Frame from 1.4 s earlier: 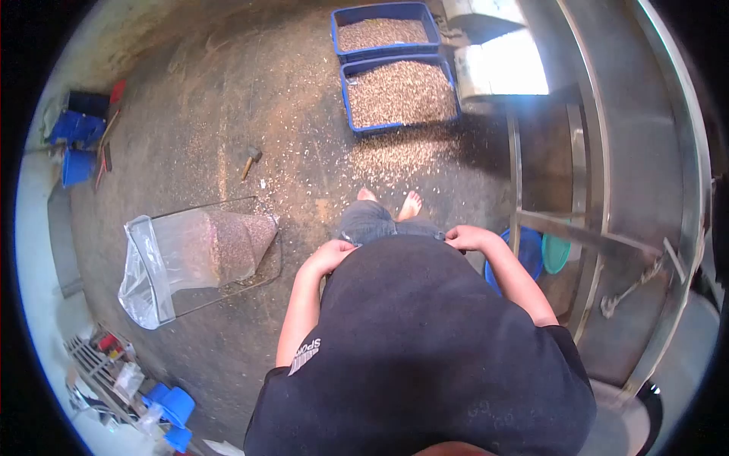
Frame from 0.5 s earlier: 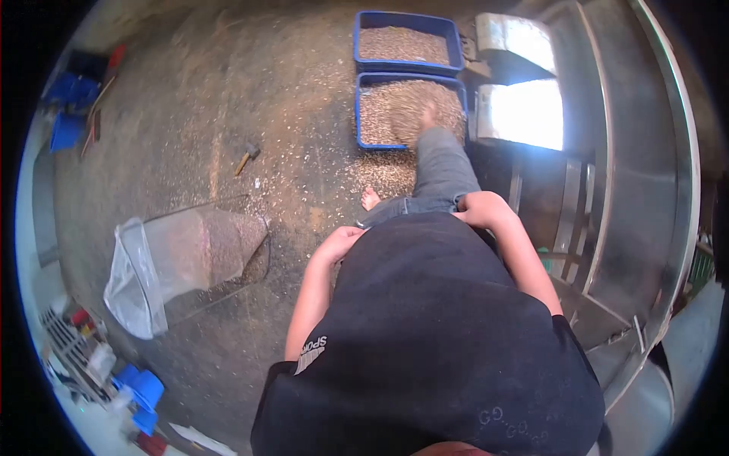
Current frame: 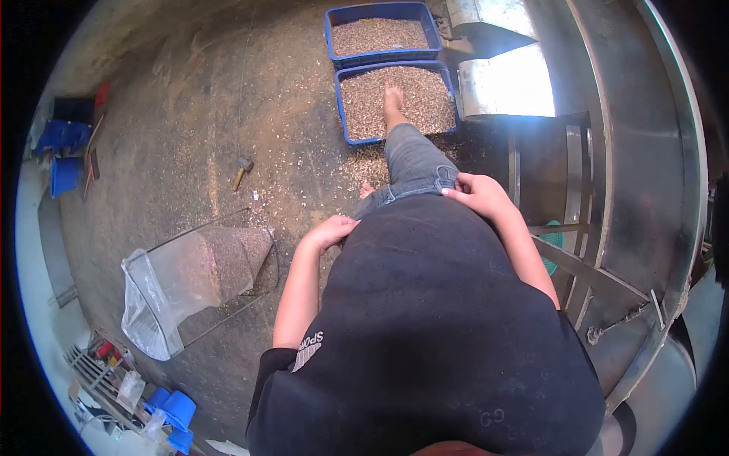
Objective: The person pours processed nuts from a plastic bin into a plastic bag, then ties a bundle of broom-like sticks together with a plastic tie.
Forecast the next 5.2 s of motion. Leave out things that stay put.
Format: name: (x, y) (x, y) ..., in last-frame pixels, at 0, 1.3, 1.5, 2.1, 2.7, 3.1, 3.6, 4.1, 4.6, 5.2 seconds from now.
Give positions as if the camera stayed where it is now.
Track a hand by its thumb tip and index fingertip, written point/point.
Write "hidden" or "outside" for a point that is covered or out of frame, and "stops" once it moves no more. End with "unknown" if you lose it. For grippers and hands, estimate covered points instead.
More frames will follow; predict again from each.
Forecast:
left hand: (361, 220)/(359, 234) (345, 230)/(351, 236) (352, 220)/(357, 228) (346, 236)/(344, 243) (362, 294)/(366, 297) (379, 303)/(386, 312) (354, 290)/(351, 295) (252, 192)/(259, 201) (244, 218)/(244, 229) (241, 37)/(239, 40)
right hand: (445, 193)/(467, 196) (420, 187)/(446, 188) (445, 188)/(462, 191) (447, 183)/(446, 182) (433, 175)/(441, 182) (474, 188)/(483, 200) (462, 200)/(470, 211) (443, 191)/(451, 204) (364, 62)/(368, 71) (326, 130)/(324, 145)

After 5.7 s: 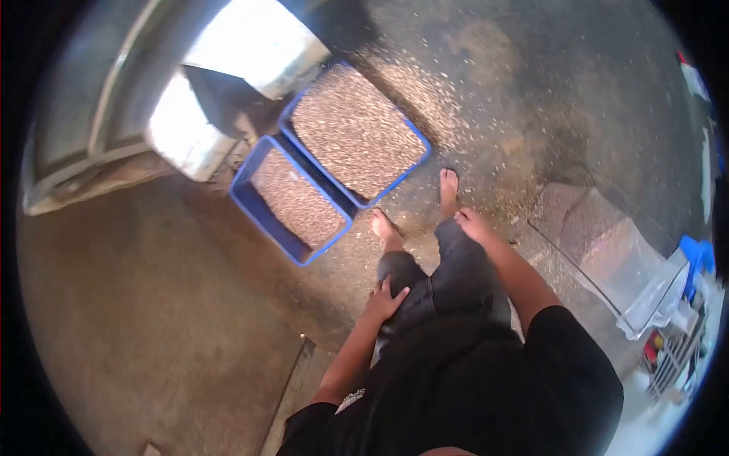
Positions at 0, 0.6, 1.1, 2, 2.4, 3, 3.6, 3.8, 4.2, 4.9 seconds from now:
blue plastic bin: (355, 132) (368, 162) (435, 152) (461, 158) (463, 161) (461, 155) (459, 155) (455, 153) (456, 154) (441, 151)
left hand: (407, 291)/(387, 277) (401, 276)/(392, 264) (383, 231)/(378, 230) unknown
right hand: (453, 215)/(455, 218) (418, 169)/(404, 169) (494, 169)/(484, 169) (516, 141)/(505, 152) (534, 142)/(522, 145) (538, 141)/(526, 144) (538, 137)/(533, 140) (535, 131)/(525, 136) (531, 128)/(520, 135) (530, 126)/(520, 130)

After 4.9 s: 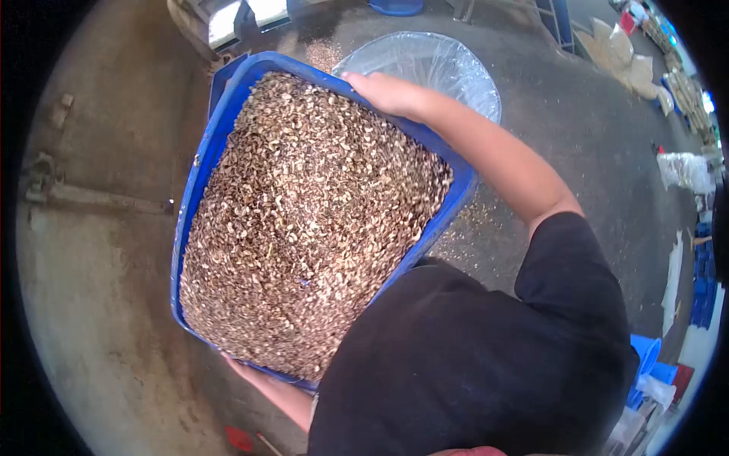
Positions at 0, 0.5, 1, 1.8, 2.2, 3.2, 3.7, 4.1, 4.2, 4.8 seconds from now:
blue plastic bin: (308, 219) (310, 226) (288, 242) (275, 285) (268, 294) (268, 306) (260, 305) (254, 308) (256, 309) (245, 312)
left hand: (225, 353)/(229, 331) (234, 361)/(237, 339) (223, 377)/(226, 353) (227, 400)/(225, 383) (227, 411)/(223, 399) (230, 420)/(227, 410) (226, 421)/(219, 411) (226, 425)/(215, 413) (227, 426)/(216, 414) (235, 430)/(216, 419)
right hand: (345, 78)/(360, 98) (321, 81)/(337, 97) (322, 88)/(320, 103) (327, 101)/(334, 113) (331, 100)/(332, 121) (342, 113)/(350, 124) (340, 111)/(348, 120) (338, 110)/(350, 116) stops

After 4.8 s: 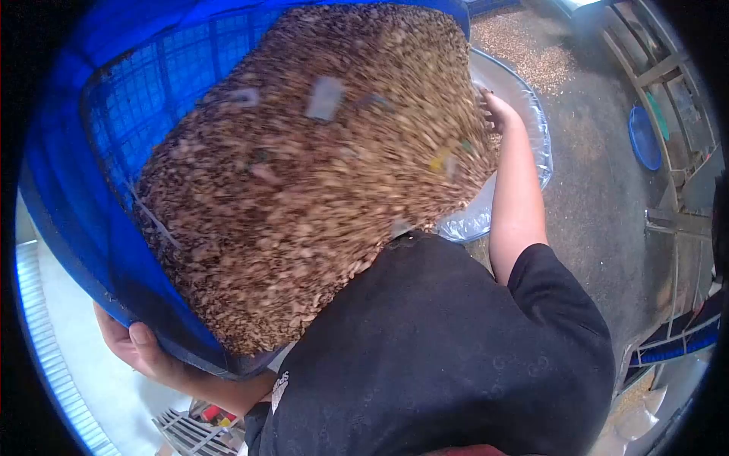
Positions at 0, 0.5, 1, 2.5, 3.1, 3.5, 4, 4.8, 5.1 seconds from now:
blue plastic bin: (256, 165) (243, 174) (240, 187) (271, 200) (289, 244) (336, 243) (495, 370) (649, 395) hidden
left hand: (131, 321)/(109, 271) (140, 361)/(104, 293) (166, 402)/(106, 330) outside/(201, 418) outside outside (487, 441)/outside outside unknown
right hand: (477, 86)/(475, 101) (483, 91)/(473, 101) (479, 88)/(474, 95) (510, 100)/(505, 95) (468, 389)/(467, 391) (484, 382)/(477, 380) (520, 386)/(512, 383) (578, 322)/(568, 322) (601, 287)/(591, 286)

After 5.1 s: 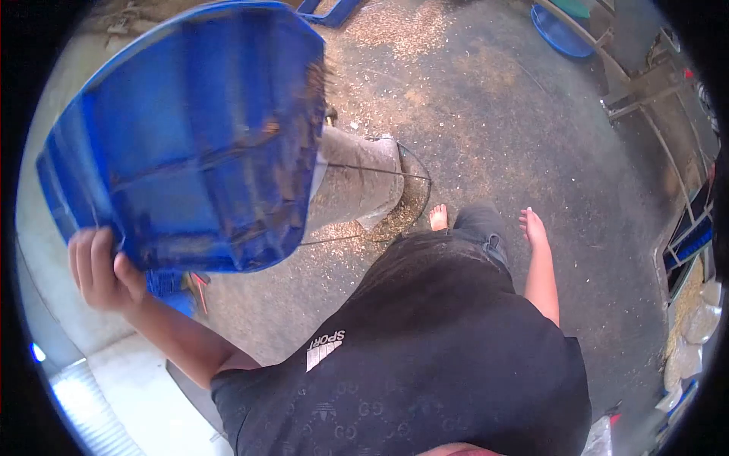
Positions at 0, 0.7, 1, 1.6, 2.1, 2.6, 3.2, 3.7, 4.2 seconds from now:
blue plastic bin: (194, 142) outside outside outside (391, 4) stops
left hand: (115, 250)/(105, 226) outside outside outside (357, 20)/(355, 27) outside/(469, 2) (543, 39)/(542, 43) (348, 42)/(351, 53) (255, 93)/(265, 102)
right hand: (528, 207)/(521, 211) (599, 158)/(590, 165) (566, 81)/(560, 91) (552, 74)/(546, 92) (550, 67)/(542, 82) (573, 90)/(561, 98) (325, 22)/(320, 18) (313, 18)/(316, 21) (260, 43)/(265, 43)

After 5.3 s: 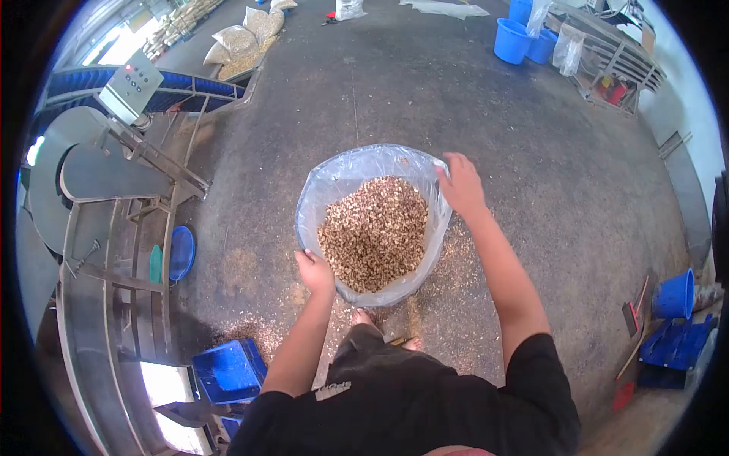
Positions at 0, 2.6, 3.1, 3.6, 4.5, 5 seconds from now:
large clear plastic bag of nuts: (374, 226) hidden hidden hidden (434, 308) (400, 269)

